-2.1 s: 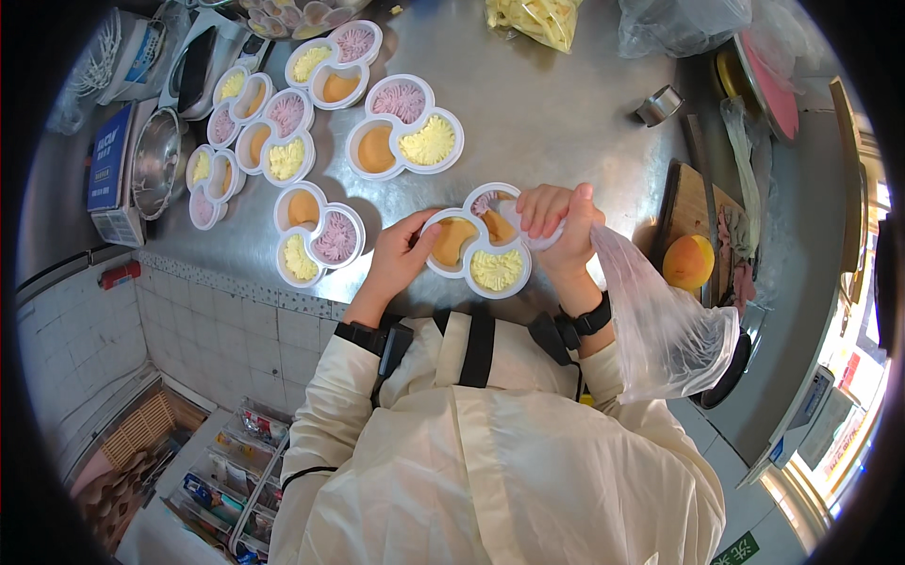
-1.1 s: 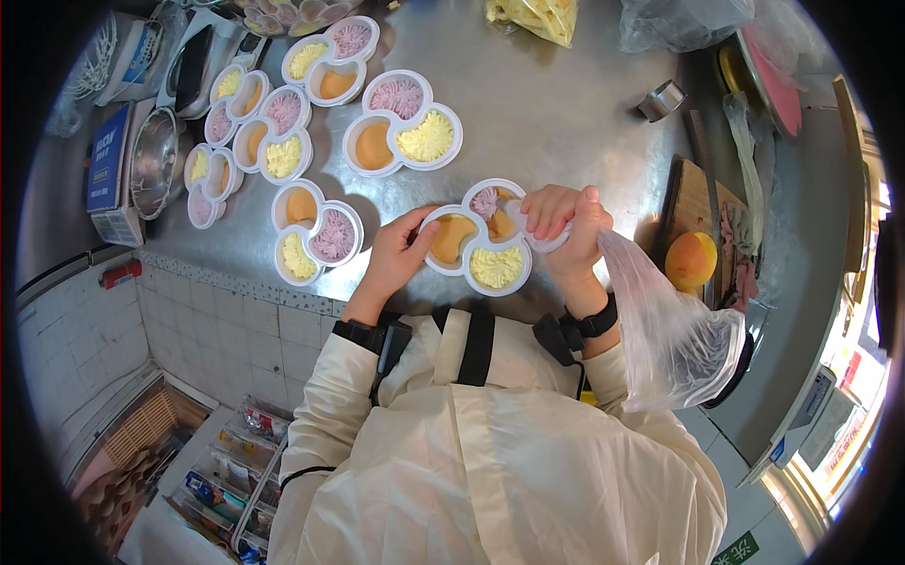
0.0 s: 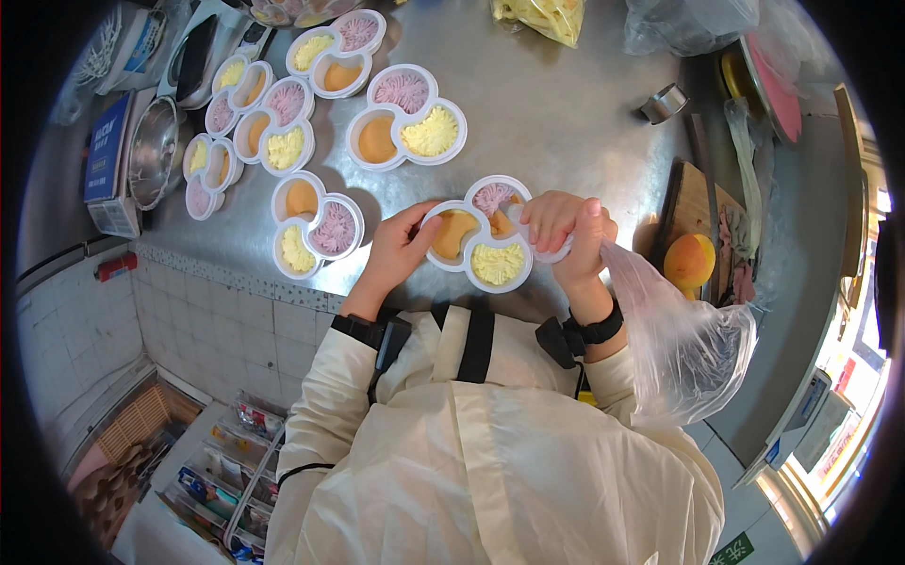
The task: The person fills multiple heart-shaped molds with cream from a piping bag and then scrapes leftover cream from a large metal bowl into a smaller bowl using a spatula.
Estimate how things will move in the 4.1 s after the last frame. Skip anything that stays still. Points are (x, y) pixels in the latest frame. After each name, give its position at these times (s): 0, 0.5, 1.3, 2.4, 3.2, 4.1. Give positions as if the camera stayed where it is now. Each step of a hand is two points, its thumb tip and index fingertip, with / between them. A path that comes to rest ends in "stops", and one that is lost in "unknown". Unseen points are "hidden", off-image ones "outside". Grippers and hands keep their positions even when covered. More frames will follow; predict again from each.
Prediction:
white three-compartment dessert mold: (482, 233) (482, 233) (482, 233) (482, 233) (483, 235) (504, 224)
piping bag with pink cream: (633, 274) (623, 270) (631, 270) (640, 233) (645, 198) (715, 253)
left hand: (439, 217)/(443, 203) (439, 217)/(443, 203) (439, 216)/(444, 202) (441, 215)/(443, 200) (442, 214)/(445, 199) (463, 244)/(453, 242)
right hand: (597, 196)/(557, 243) (583, 192)/(547, 239) (599, 190)/(559, 238) (580, 157)/(558, 216) (553, 124)/(546, 185) (695, 174)/(646, 224)

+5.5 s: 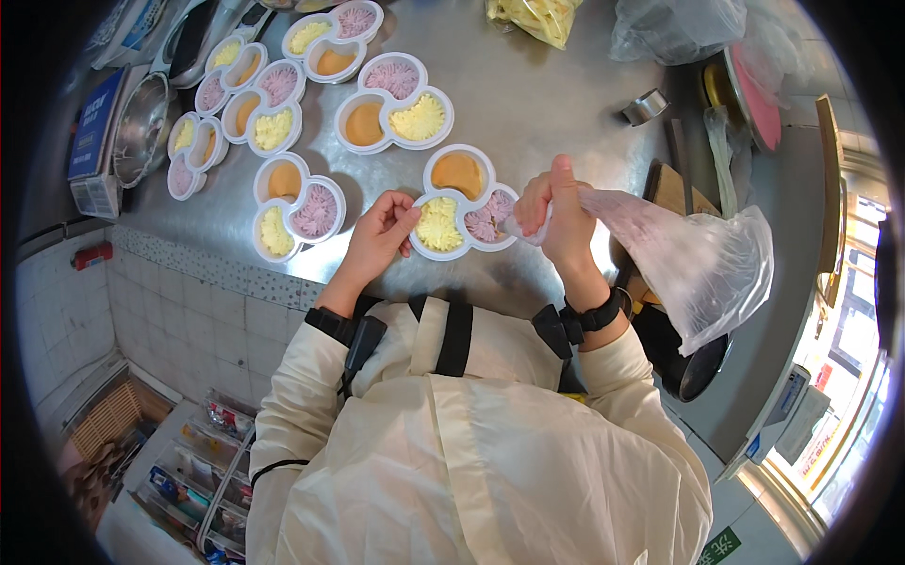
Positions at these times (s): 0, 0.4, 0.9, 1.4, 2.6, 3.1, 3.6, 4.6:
piping bag with pink cream: (636, 226) (632, 224) (636, 230) (625, 236) (706, 292) (641, 195) (623, 179) (631, 155)
right hand: (571, 154)/(545, 215) (543, 152)/(531, 218) (565, 149)/(545, 208) (553, 151)/(528, 212) (685, 220)/(652, 261) (603, 188)/(590, 194) (594, 172)/(575, 188) (549, 190)/(554, 174)

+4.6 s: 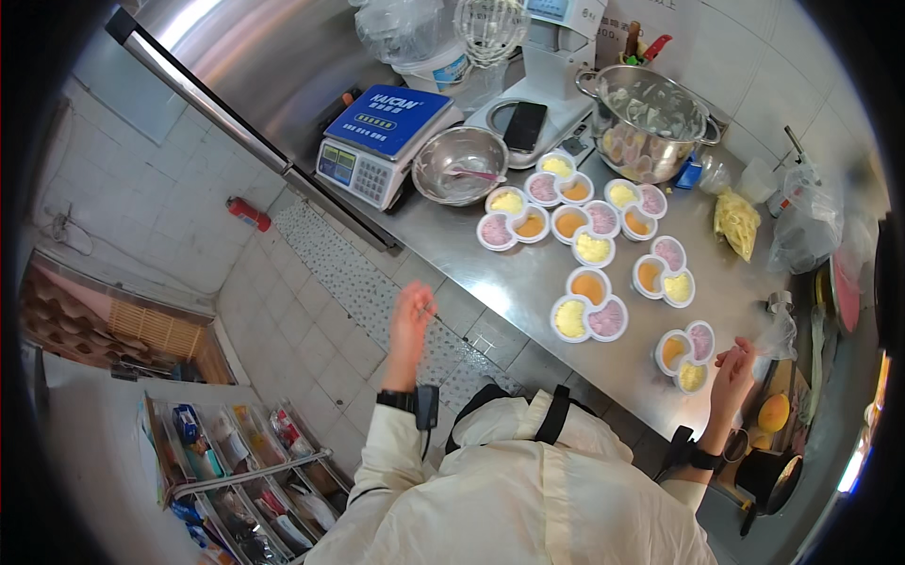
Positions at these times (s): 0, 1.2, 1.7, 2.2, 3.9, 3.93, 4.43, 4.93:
small steel bowl: (460, 165) (374, 130) (374, 111) stops
pink-handled spatula: (467, 174) (387, 127) (389, 110) stops
large steel mixing bowl with handles: (646, 121) (646, 121) (646, 121) (646, 121) (646, 121) (646, 121) (649, 129) (614, 100)
purple-handled spatula: hidden hidden hidden hidden hidden hidden (652, 160) (624, 148)
left hand: (410, 290)/(419, 280) (326, 161)/(328, 163) (335, 142)/(342, 147) (397, 216)/(395, 188) (440, 160)/(454, 141) (457, 149)/(472, 129) (582, 81)/(585, 89) (465, 80)/(472, 97)
right hand: (733, 346)/(736, 338) (634, 261)/(632, 249) (614, 329)/(626, 317) (550, 309)/(556, 293) (709, 204)/(723, 198) (730, 200)/(745, 196) (718, 138)/(708, 150) (757, 98)/(742, 115)

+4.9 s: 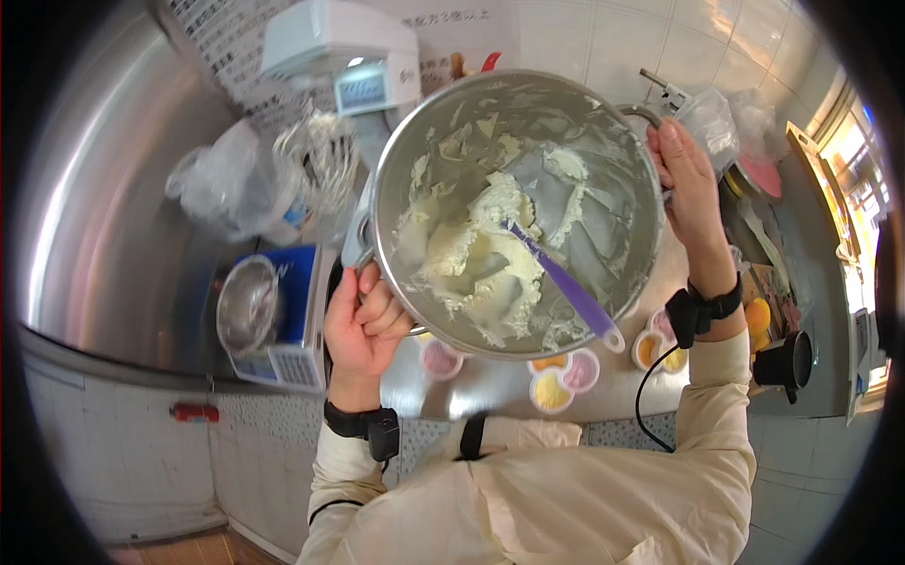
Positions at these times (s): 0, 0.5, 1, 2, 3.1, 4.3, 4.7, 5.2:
large steel mixing bowl with handles: (518, 215) (358, 443) (380, 412) (393, 359) (391, 349) stops
purple-handled spatula: (557, 277) (393, 478) (409, 444) (396, 359) (370, 341) (387, 356) (389, 382) (439, 385)
left hand: (341, 263)/(363, 286) (262, 467)/(272, 483) (291, 432)/(302, 448) (307, 379)/(323, 400) (299, 359)/(311, 383) (312, 371)/(324, 395) (315, 371)/(329, 395) (325, 366)/(342, 386)
right hand: (666, 119)/(653, 147) (437, 365)/(437, 374) (460, 349)/(452, 357) (421, 380)/(430, 375) (401, 364)/(399, 354) (414, 372)/(415, 365) (427, 407)/(421, 397) (477, 426)/(468, 409)

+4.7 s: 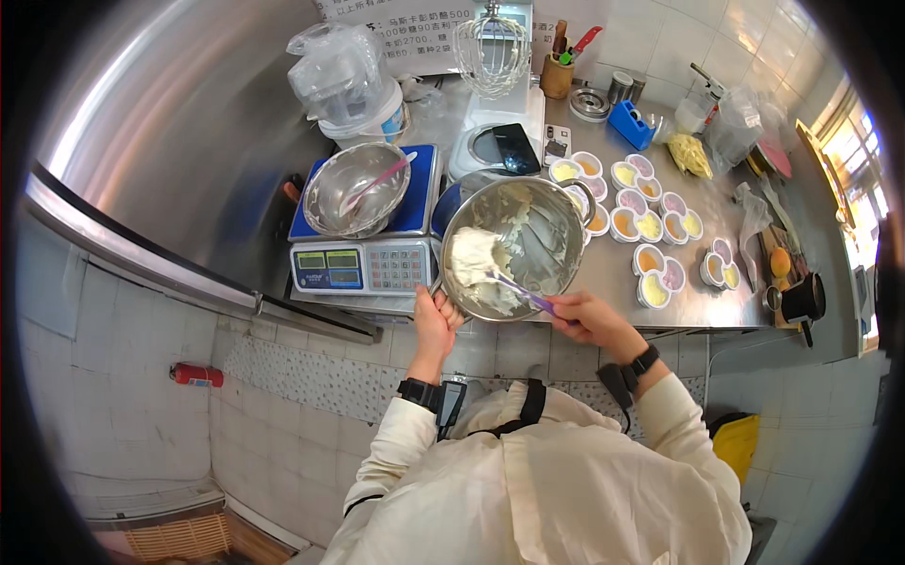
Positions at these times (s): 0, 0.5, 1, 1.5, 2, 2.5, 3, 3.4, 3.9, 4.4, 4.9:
large steel mixing bowl with handles: (512, 249) (519, 242) (519, 242) (515, 242) (525, 250) (523, 245) (527, 245) (533, 234) (533, 243) (522, 244) (525, 245)
purple-handled spatula: (511, 284) (594, 261) (372, 171) (547, 234) (553, 241) (509, 297) (551, 164) (374, 193) (553, 282) (564, 302) (618, 320)
left hand: (419, 279)/(434, 305) (432, 272)/(451, 294) (440, 272)/(457, 296) (427, 270)/(443, 297) (436, 286)/(454, 313) (435, 285)/(452, 311) (452, 285)/(470, 309) (455, 280)/(473, 305) (465, 281)/(480, 304) (451, 286)/(463, 314) (455, 287)/(466, 314)
right hand: (557, 305)/(542, 300) (637, 291)/(620, 283) (432, 195)/(430, 182) (616, 262)/(599, 236) (582, 261)/(576, 239) (549, 317)/(533, 315) (602, 244)/(585, 211) (431, 227)/(420, 206) (602, 316)/(591, 297) (610, 340)/(603, 320) (667, 356)/(658, 339)

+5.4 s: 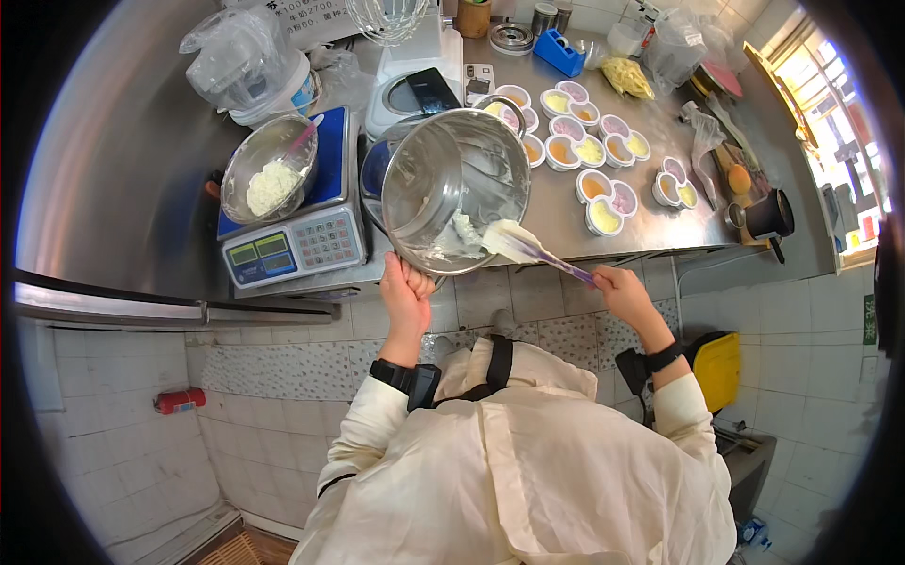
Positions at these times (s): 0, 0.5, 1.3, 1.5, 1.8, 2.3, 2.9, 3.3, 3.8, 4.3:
purple-handled spatula: (544, 256) (538, 239) (478, 247) (446, 261) (521, 163) (429, 246) (435, 187) (479, 166) (290, 149) (505, 183)
left hand: (386, 248)/(403, 275) (397, 242)/(413, 269) (391, 254)/(409, 280) (389, 256)/(407, 282) (385, 249)/(402, 276) (381, 255)/(401, 270) (386, 254)/(407, 278) (390, 255)/(407, 282) (406, 241)/(420, 268) (408, 237)/(421, 265)
right hand: (598, 274)/(597, 279) (593, 253)/(597, 255) (524, 264)/(519, 255) (508, 275)/(497, 281) (562, 194)/(550, 170) (458, 293)/(458, 297) (461, 216)/(439, 217) (558, 243)/(541, 219) (358, 181)/(341, 162) (588, 205)/(566, 182)

